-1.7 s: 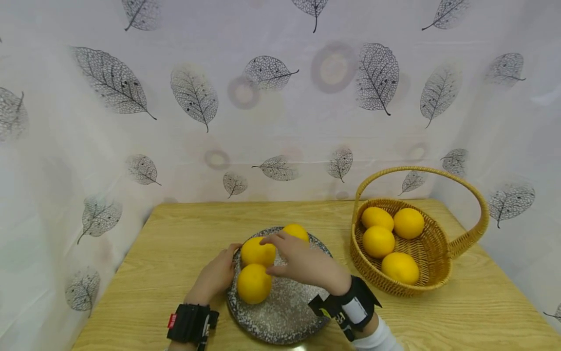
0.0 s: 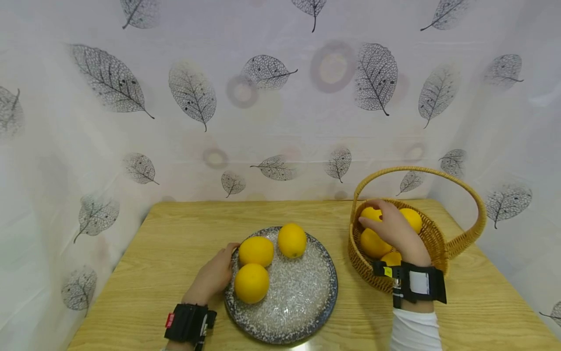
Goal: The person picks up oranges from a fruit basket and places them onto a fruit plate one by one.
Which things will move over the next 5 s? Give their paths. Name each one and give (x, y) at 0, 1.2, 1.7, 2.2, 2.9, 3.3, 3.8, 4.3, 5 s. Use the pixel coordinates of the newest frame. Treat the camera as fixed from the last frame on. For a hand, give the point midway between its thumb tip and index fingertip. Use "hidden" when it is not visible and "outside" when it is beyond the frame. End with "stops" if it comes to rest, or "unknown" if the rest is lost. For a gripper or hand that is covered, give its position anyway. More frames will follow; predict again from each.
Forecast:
orange: (375, 243) (372, 242) (372, 242) (370, 239) (370, 234) (369, 231) (370, 229) (368, 228) (358, 228)
right hand: (363, 211) (362, 235) (362, 234) (360, 231) (361, 225) (360, 224) (361, 220) (359, 221) (347, 221)

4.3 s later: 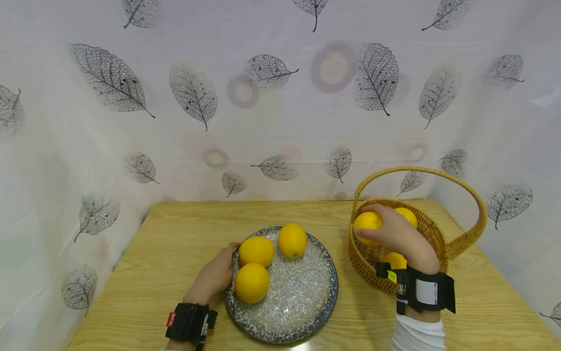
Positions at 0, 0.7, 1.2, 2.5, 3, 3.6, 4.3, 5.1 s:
orange: (369, 228) (359, 228) (337, 232) (316, 245) (318, 252) (319, 255) stops
right hand: (360, 221) (348, 221) (327, 228) (304, 244) (306, 250) (309, 252) stops

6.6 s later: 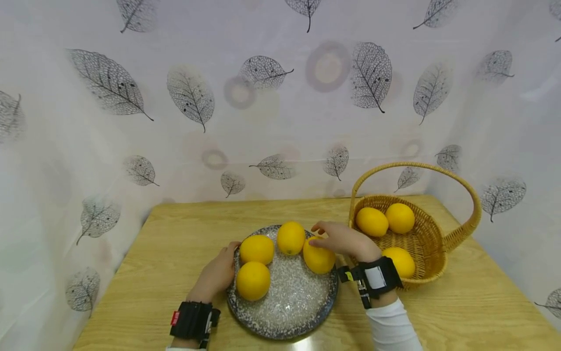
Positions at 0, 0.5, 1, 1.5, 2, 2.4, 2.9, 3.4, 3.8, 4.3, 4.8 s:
right hand: (310, 237) (311, 229) (307, 222) (338, 211) (372, 204) (389, 207) (389, 210) (390, 211) (388, 212) (389, 212) (385, 209)

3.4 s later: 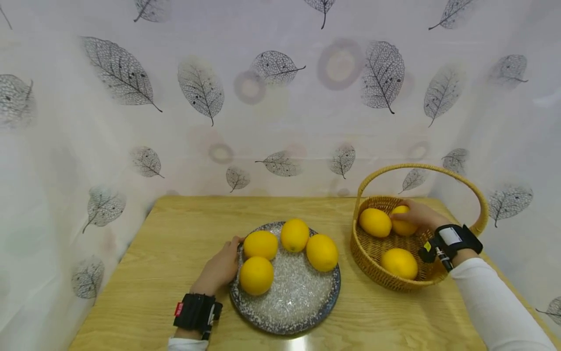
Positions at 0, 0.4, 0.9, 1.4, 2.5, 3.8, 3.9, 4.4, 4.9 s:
orange: (403, 221) (403, 222) (405, 221) (402, 218) (329, 241) (288, 268) stops
right hand: (395, 212) (393, 213) (394, 213) (391, 210) (318, 244) (278, 278) stops

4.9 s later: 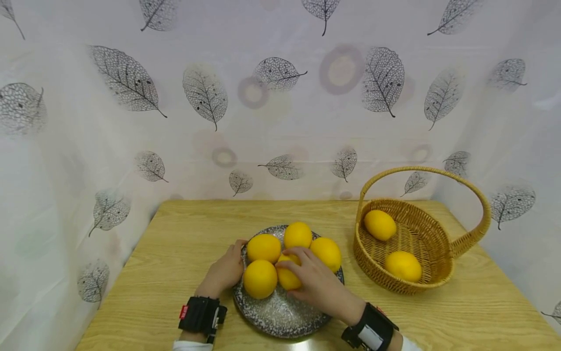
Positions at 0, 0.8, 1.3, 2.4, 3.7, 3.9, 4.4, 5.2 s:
right hand: (282, 282) (282, 282) (282, 281) (340, 237) (374, 220) stops

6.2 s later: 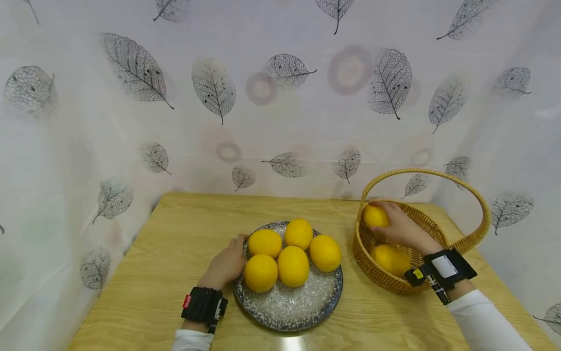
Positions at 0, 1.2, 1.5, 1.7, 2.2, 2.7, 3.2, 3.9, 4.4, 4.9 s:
orange: (377, 217) (342, 241) (322, 258) (308, 272) (288, 299) (280, 308) stops
right hand: (372, 215) (333, 244) (312, 266) (299, 281) (279, 312) (271, 322) stops

